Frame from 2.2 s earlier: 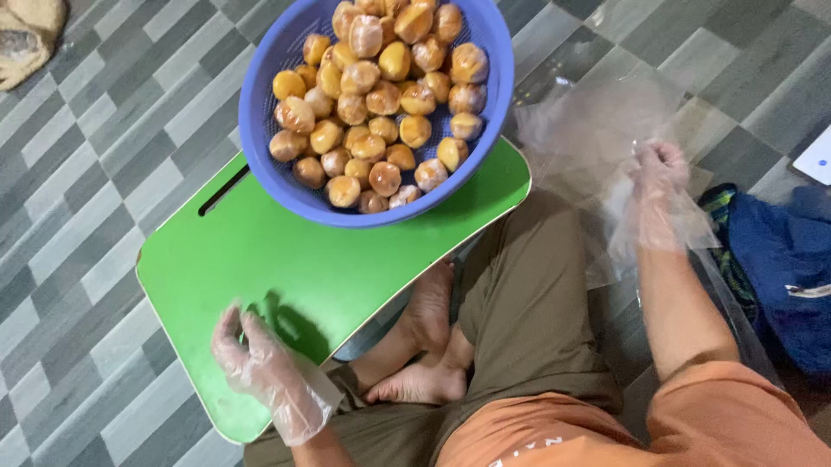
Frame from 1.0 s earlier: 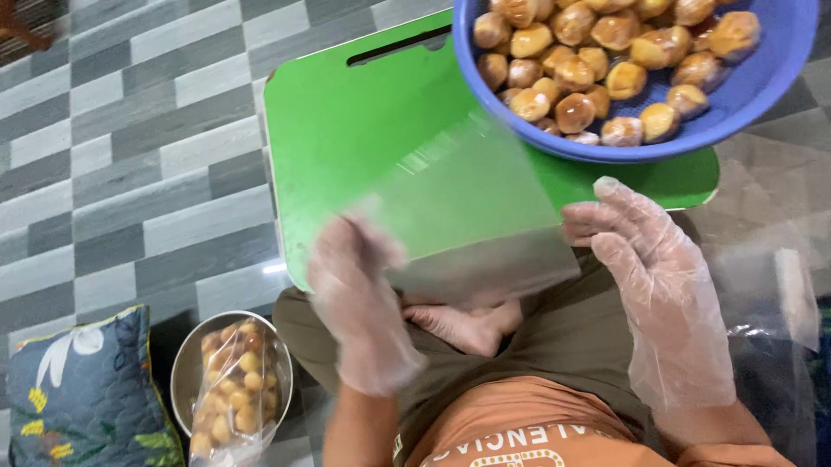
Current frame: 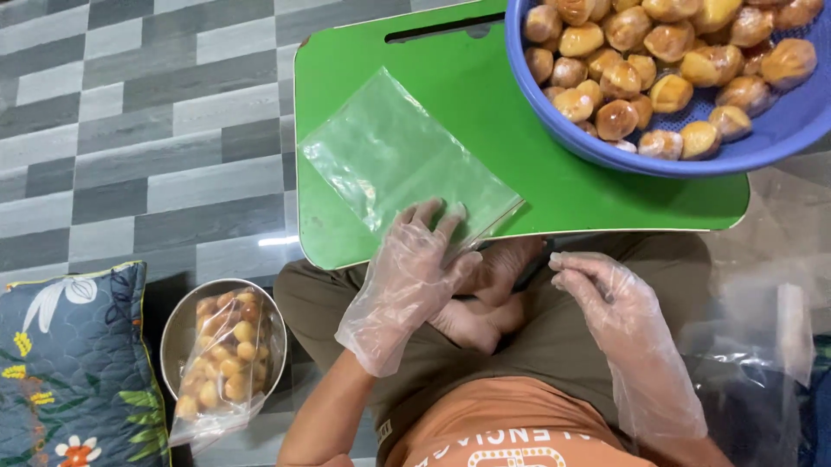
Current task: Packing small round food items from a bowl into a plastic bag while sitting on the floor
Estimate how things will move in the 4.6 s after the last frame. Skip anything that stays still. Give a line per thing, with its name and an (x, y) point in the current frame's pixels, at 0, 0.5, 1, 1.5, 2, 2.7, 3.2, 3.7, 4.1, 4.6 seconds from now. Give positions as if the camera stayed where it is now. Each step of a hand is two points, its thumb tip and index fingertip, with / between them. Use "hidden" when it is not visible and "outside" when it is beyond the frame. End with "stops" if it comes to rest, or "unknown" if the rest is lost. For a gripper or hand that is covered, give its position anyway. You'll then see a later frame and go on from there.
clear zip bag: (405, 169) (407, 173) (410, 179) (413, 180) (408, 185) (403, 184) (425, 197) (413, 203) (392, 195) (460, 192)
left hand: (468, 265)/(456, 216) (474, 260)/(465, 222) (486, 273)/(466, 223) (479, 261)/(470, 225) (485, 264)/(467, 228) (464, 249)/(451, 247) (474, 266)/(465, 274) (446, 289)/(446, 298) (434, 278)/(429, 270) (502, 318)/(499, 312)
right hand: (566, 275)/(561, 260) (501, 273)/(493, 258) (499, 265)/(492, 244) (500, 271)/(493, 251) (497, 274)/(486, 240) (492, 278)/(486, 239) (483, 260)/(473, 265) (466, 271)/(448, 251) (432, 259)/(409, 220) (421, 248)/(383, 211)

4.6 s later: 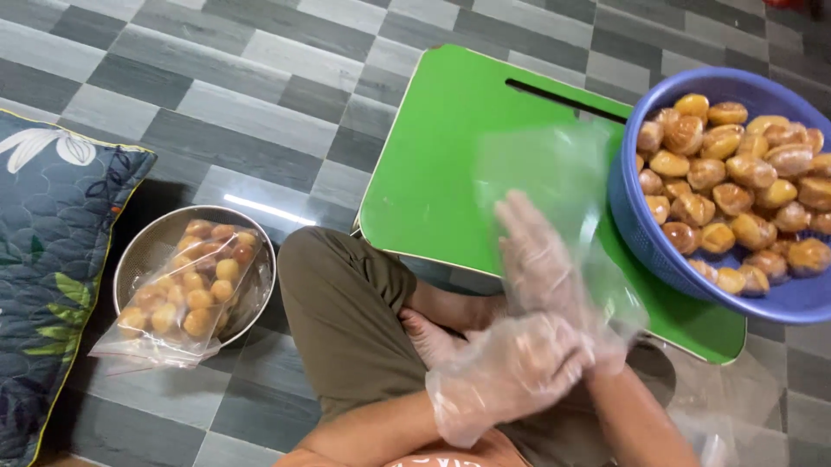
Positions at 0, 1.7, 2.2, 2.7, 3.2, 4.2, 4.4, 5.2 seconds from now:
clear zip bag: (556, 227) (514, 204) (533, 219) (527, 222) (530, 207) (502, 201) (501, 212) (513, 236)
round brown glazed pastry: (679, 239) (679, 239) (679, 239) (679, 239) (679, 239) (614, 292) (580, 273) (430, 186)
left hand: (577, 347)/(576, 341) (563, 308)/(577, 252) (561, 311)/(588, 282) (545, 286)/(558, 271) (546, 279)/(552, 265) (547, 274)/(550, 254) (546, 288)/(559, 266) (531, 301)/(528, 283)
right hand: (493, 258)/(493, 210) (559, 178)/(513, 156) (574, 182)/(534, 153) (557, 213)/(541, 178) (625, 310)/(606, 284) (605, 305)/(613, 283) (541, 307)/(541, 280) (436, 186)/(431, 177)

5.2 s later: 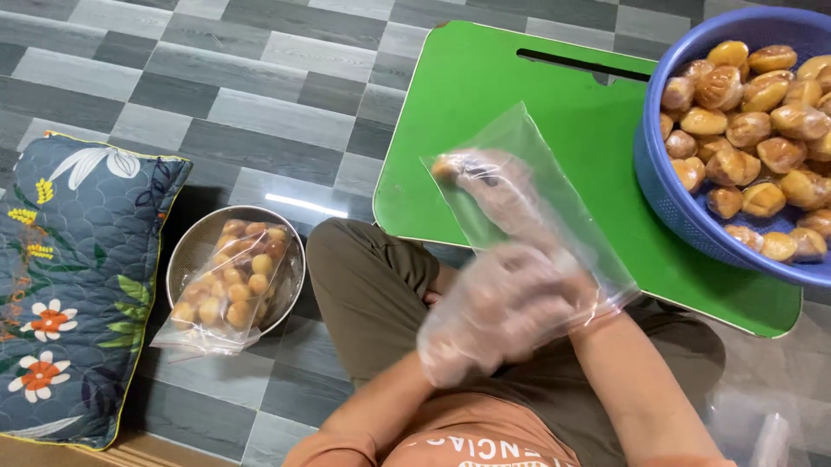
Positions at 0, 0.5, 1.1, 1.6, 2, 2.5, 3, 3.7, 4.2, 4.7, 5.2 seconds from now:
clear zip bag: (532, 214) (538, 214) (542, 218) (540, 218) (547, 210) (510, 205) (505, 206) (538, 214) (524, 218) stops
round brown glazed pastry: (445, 169) (454, 152) hidden hidden hidden hidden hidden hidden hidden hidden hidden
left hand: (552, 281)/(548, 263) (440, 141)/(445, 127) (465, 159)/(462, 145) (467, 156)/(465, 143) (476, 150)/(472, 136) (453, 141)/(449, 128) (462, 135)/(448, 125) (478, 145)/(473, 130) (468, 152)/(465, 139) (463, 155)/(455, 148) (459, 149)/(454, 143)
right hand: (451, 168)/(446, 159) (463, 161)/(451, 153) (465, 166)/(457, 155) (466, 163)/(460, 151) (491, 167)/(482, 154) (481, 157)/(475, 151) (493, 159)/(485, 153) (490, 165)/(477, 155) (487, 199)/(477, 177) (489, 218)/(478, 201) (497, 209)/(487, 185)

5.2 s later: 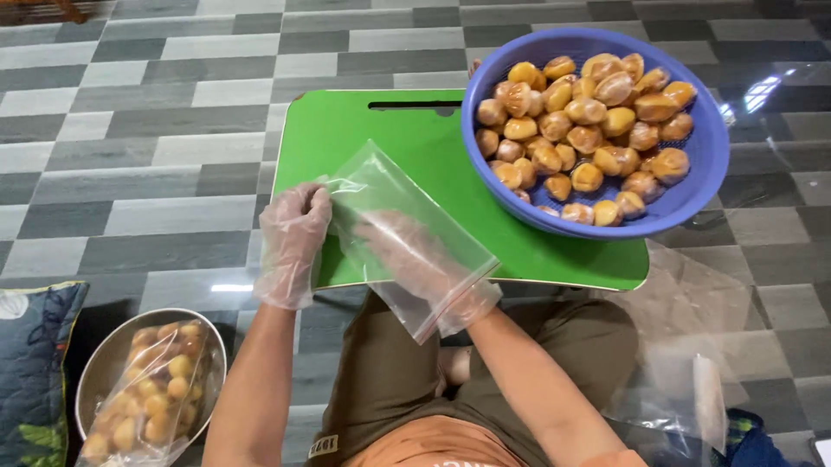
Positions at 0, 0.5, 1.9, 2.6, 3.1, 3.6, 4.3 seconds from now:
clear zip bag: (406, 240) (395, 227) (413, 235) (420, 221) (414, 230) stops
round golden-brown pastry: (545, 158) (545, 158) (430, 261) (357, 194) (348, 182) (350, 178) (351, 175)
left hand: (329, 197)/(328, 193) (302, 196)/(306, 189) (329, 201)/(331, 196) (331, 198)/(332, 174) (325, 193)/(324, 171) (322, 195)/(321, 179) (317, 199)/(322, 180)
right hand: (369, 240)/(357, 222) (540, 239)/(528, 233) (433, 283)/(419, 268) (352, 213)/(349, 182) (355, 194)/(349, 176) (349, 184)/(361, 193) (356, 186)/(361, 194)

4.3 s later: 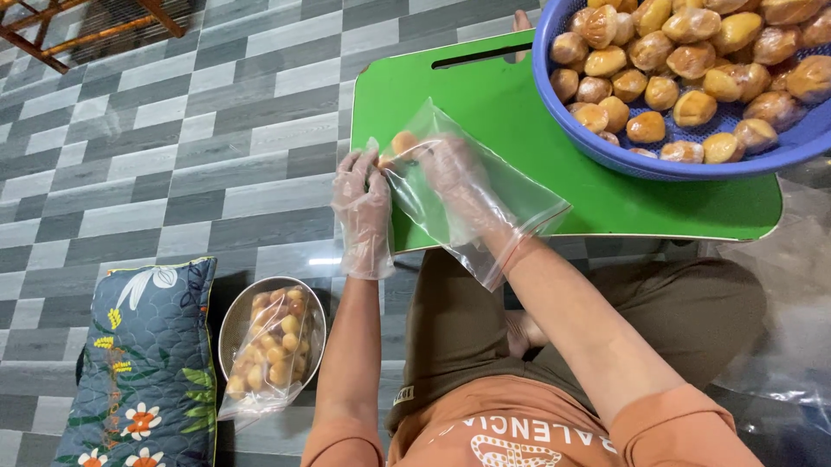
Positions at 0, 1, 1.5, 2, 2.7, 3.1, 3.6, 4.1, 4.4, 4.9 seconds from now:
clear zip bag: (474, 192) (486, 183) (488, 183) (490, 184) (479, 187) (486, 183) (485, 192) (487, 187) stops
round golden-yellow pastry: (591, 118) (591, 118) (591, 118) (598, 115) (659, 86) (580, 244) (467, 190) (436, 151) (431, 144) (430, 130)
left hand: (373, 173)/(376, 152) (409, 152)/(412, 130) (404, 157)/(407, 132) (411, 156)/(408, 133) (396, 163)/(397, 140) (396, 163)/(397, 140) (401, 165)/(405, 143) stops
right hand: (409, 154)/(416, 161) (516, 220)/(501, 216) (691, 81)/(675, 72) (605, 124)/(580, 98) (625, 119)/(649, 68) (564, 262)/(551, 235) (460, 203)/(454, 171) (435, 152)/(434, 137) (460, 153)/(441, 136) (442, 156)/(435, 150)

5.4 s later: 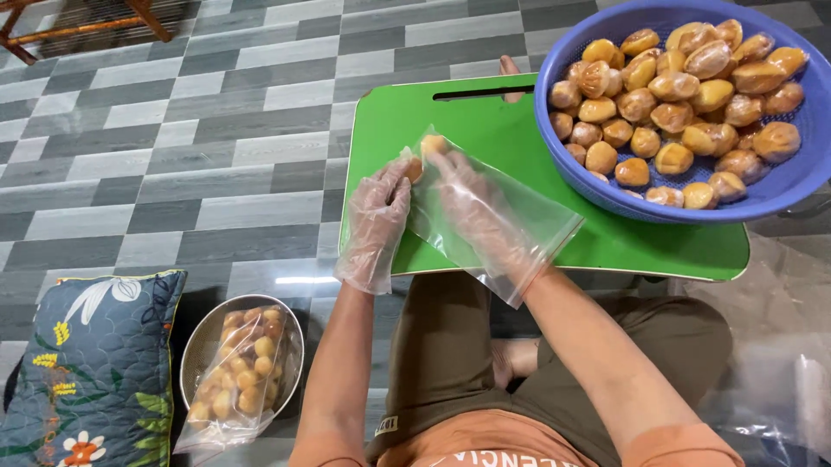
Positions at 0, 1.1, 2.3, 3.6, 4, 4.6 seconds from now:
small orange-brown glazed pastry: (632, 171) (632, 171) (632, 171) (620, 155) (596, 256) (508, 259)
right hand: (443, 178)/(429, 148) (427, 189)/(427, 168) (508, 229)/(495, 218) (616, 187)/(616, 148) (592, 285)/(582, 238) (502, 273)/(503, 256)

